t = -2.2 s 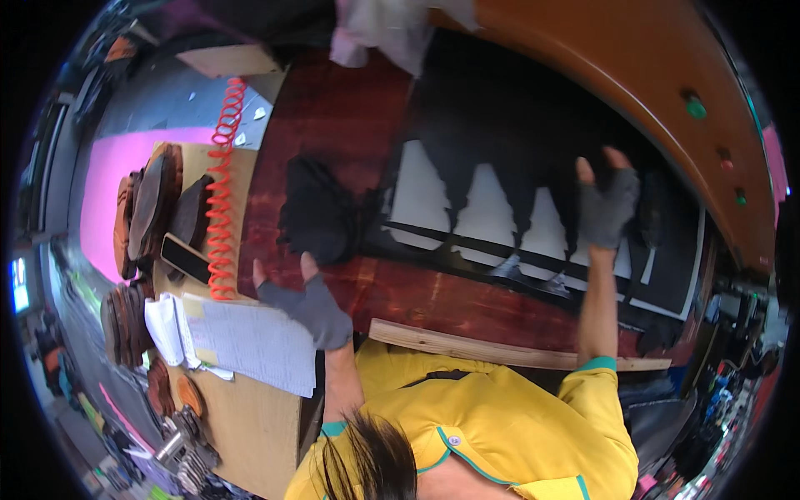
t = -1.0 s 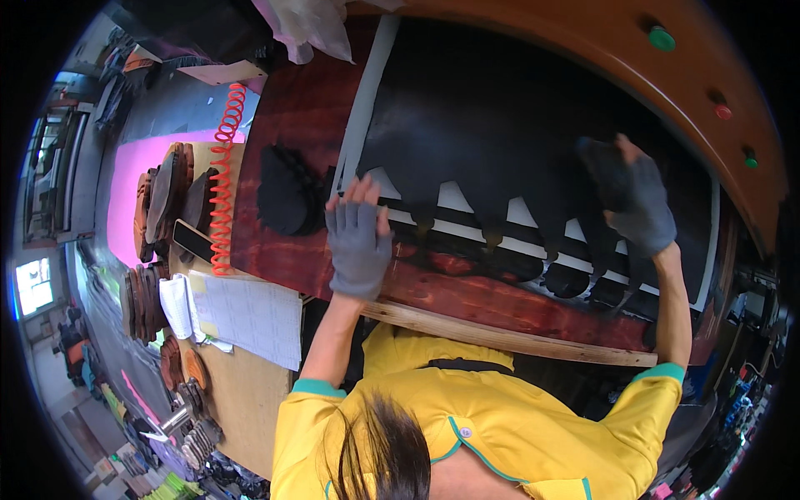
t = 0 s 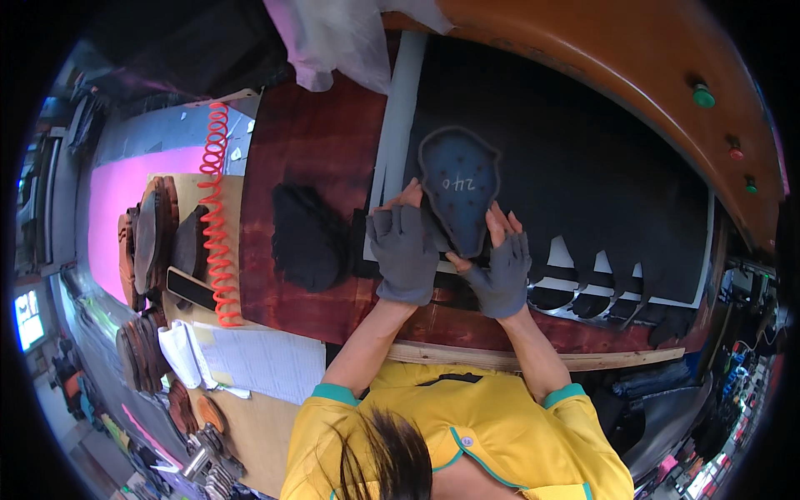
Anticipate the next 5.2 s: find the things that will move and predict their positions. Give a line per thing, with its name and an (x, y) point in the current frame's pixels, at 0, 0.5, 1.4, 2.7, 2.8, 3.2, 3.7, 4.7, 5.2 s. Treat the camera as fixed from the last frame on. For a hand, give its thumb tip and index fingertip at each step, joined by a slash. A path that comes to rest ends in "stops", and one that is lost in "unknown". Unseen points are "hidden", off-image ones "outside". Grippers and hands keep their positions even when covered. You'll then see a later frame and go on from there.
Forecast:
blue metal cutting die marked 240: (459, 185) (467, 104) hidden (447, 109) (458, 122) (547, 143) (527, 149) hidden hidden
large black sheet with cutouts: (544, 169) (563, 136) (611, 141) stops
red sliding press table with wooden handle: (469, 325) (484, 282) (526, 195) (531, 297) (531, 297) (531, 297) (531, 297) (580, 187) (579, 194)
left hand: (417, 217)/(415, 183) (422, 149)/(428, 109) (496, 199)/(486, 196) (448, 184)/(418, 153) (451, 194)/(426, 170) (449, 200)/(435, 190) (489, 212)/(492, 192) (513, 215)/(508, 204) (516, 213)/(507, 215)
right hand: (452, 252)/(488, 206) (458, 175)/(496, 131) (616, 153)/(670, 141) (429, 156)/(449, 89) (445, 170)/(472, 92) (520, 186)/(559, 109) (509, 204)/(556, 167) (535, 226)/(560, 191) (536, 213)/(543, 220)

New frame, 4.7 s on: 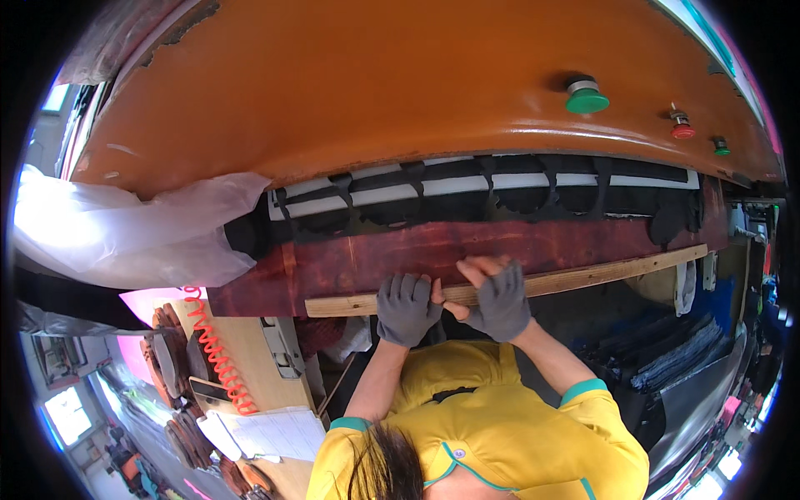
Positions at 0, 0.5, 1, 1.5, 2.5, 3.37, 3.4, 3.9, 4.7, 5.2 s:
blue metal cutting die marked 240: hidden hidden (386, 191) (464, 228) (458, 159) (453, 150) (453, 149) (450, 144) (497, 221) (537, 226)
large black sheet with cutouts: (450, 177) (450, 177) (450, 177) (450, 177) (442, 200) (468, 178) stops
red sliding press table with wooden handle: (488, 245) (487, 254) (479, 350) (479, 350) (476, 338) (504, 252) (505, 251) (506, 280) (503, 390) (503, 390)
left hand: (434, 286)/(424, 278) (435, 284)/(426, 289) (410, 252)/(361, 232) (404, 297)/(395, 299) (419, 230)/(415, 222) (455, 284)/(445, 290) (455, 284)/(446, 292) (461, 308)/(447, 319) (480, 296)/(454, 277) (485, 312)/(465, 292)
right hand: (450, 298)/(465, 258) (453, 281)/(466, 282) (394, 253)/(424, 194) (478, 286)/(466, 179) (450, 204)/(495, 169) (474, 293)/(484, 277) (472, 293)/(480, 283) (476, 310)/(489, 311) (522, 278)/(525, 164) (528, 278)/(569, 237)

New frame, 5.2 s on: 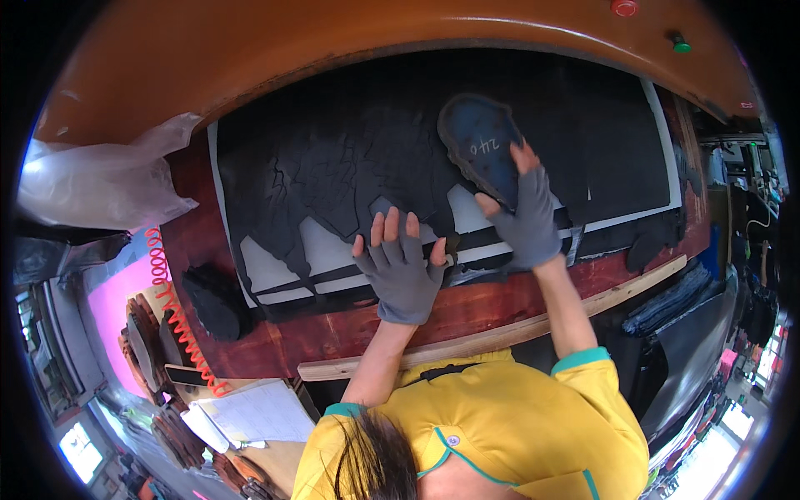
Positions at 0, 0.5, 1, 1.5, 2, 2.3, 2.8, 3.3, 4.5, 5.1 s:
blue metal cutting die marked 240: (482, 145) (456, 82) (453, 80) (450, 78) (447, 76) (447, 76) (524, 133) (538, 137) hidden hidden
large black sheet with cutouts: (412, 144) (401, 110) stops
red sliding press table with wooden handle: (469, 304) (484, 243) (467, 175) (478, 168) (480, 205) (499, 297) (499, 297) (499, 297) (492, 177) (455, 183)
left hand: (438, 236)/(410, 214) (412, 157)/(390, 137) (451, 211)/(438, 196) (445, 209)/(435, 212) (463, 239)/(450, 250) (480, 172)/(436, 130) (488, 208)/(443, 169) (487, 200)/(457, 168) (468, 100)/(427, 51) (450, 218)/(442, 214)
right hand: (479, 195)/(512, 140) (456, 124)/(505, 77) (393, 38)/outside (475, 209)/(487, 204) (482, 235)/(496, 239) (473, 153)/(505, 99) (560, 164)/(524, 83) (531, 174)/(572, 139) (484, 194)/(501, 197) (483, 186)/(505, 196)

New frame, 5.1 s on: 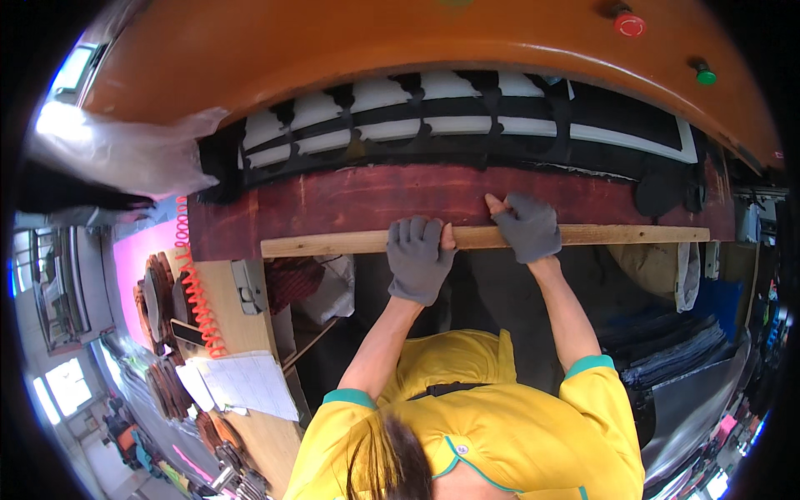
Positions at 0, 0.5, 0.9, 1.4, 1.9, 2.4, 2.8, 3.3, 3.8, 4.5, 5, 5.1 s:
blue metal cutting die marked 240: hidden (537, 102) (543, 161) (588, 209) (481, 140) (488, 150) stops
large black sheet with cutouts: (406, 106) (406, 106) (411, 159) (423, 193) (394, 218) (368, 187) (374, 201) (383, 207) (389, 226) (421, 203) (427, 191) (430, 191)
red sliding press table with wooden handle: (456, 196) (448, 262) (479, 350) stops
bunch of black cut sole pieces: hidden hidden hidden hidden hidden (284, 260) (288, 231) (338, 246) (338, 161) (397, 152) (466, 270) (473, 282)
left hand: (447, 231)/(439, 225) (456, 291)/(448, 282) (457, 287)/(469, 275) (459, 387)/(460, 374) (476, 399)/(471, 381) (312, 310)/(293, 299) (326, 309)/(308, 299) (361, 313)/(349, 297) (363, 321)/(336, 312) (414, 323)/(395, 307) (481, 313)/(464, 292) (478, 312)/(462, 290)
right hand: (487, 204)/(509, 217) (528, 235)/(532, 228) (538, 189)/(542, 108) (594, 228)/(561, 141) (480, 169)/(463, 88) (365, 280)/(357, 275) (290, 215)/(290, 216) (361, 316)/(343, 302) (332, 148)/(341, 134) (436, 132)/(441, 126) (489, 301)/(481, 284) (488, 307)/(477, 287)

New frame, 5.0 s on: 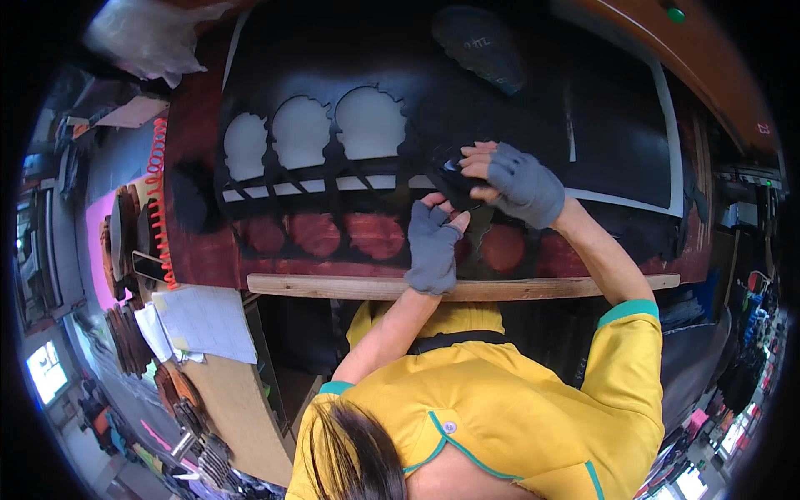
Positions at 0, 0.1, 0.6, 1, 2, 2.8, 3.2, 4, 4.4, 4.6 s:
large black sheet with cutouts: (412, 100) (416, 99) (405, 96) (405, 89) (399, 88) (383, 70) stops
bunch of black cut sole pieces: (450, 165) (456, 181) (447, 110) (589, 76) (561, 78) (445, 115) (458, 129) (188, 214) (196, 197) (198, 196)
left hand: (464, 219)/(445, 198) (461, 215)/(444, 193) (451, 217)/(427, 196) (527, 230)/(503, 202) (516, 220)/(509, 201) (438, 143)/(416, 121) (447, 143)/(424, 119) (172, 238)/(176, 235) (198, 216)/(185, 225) (211, 229)/(187, 232)
right hand: (475, 194)/(468, 169) (474, 205)/(462, 175) (473, 93)/(467, 92) (610, 132)/(610, 112) (616, 76)/(610, 68) (505, 90)/(487, 86) (517, 80)/(502, 104) (506, 86)/(497, 103) (521, 88)/(520, 101) (507, 83)/(543, 71)

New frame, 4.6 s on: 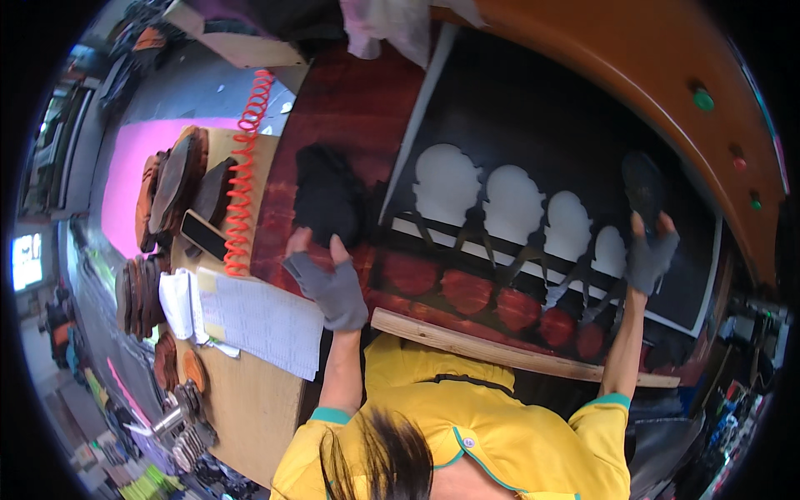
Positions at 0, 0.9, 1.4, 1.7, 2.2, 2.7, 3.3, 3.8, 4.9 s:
blue metal cutting die marked 240: (642, 187) (645, 216) (644, 215) (566, 205) (478, 166) (479, 153) (490, 79) (502, 69) (502, 69)
large black sheet with cutouts: (550, 137) (565, 199) (565, 183) (552, 168) (552, 168) (552, 168) (607, 130) (610, 103) (610, 103)
red sliding press table with wooden handle: (494, 307) (494, 307) (494, 307) (494, 307) (494, 307) (494, 307) (537, 233) (544, 191) (550, 217)
left hand: (339, 241)/(306, 233) (383, 342)/(369, 325) (445, 215)/(436, 189) (434, 209)/(433, 182) (437, 216)/(433, 182) (451, 207)/(440, 171) (466, 119)/(453, 86) (522, 200)/(520, 186) (513, 189)/(491, 165)
right hand: (638, 218)/(660, 218) (630, 230)/(664, 206) (628, 226)/(664, 194) (576, 221)/(572, 164) (512, 189)/(515, 122) (468, 204)/(506, 166) (487, 122)/(542, 88) (679, 103)/(726, 131) (535, 206)/(556, 185)

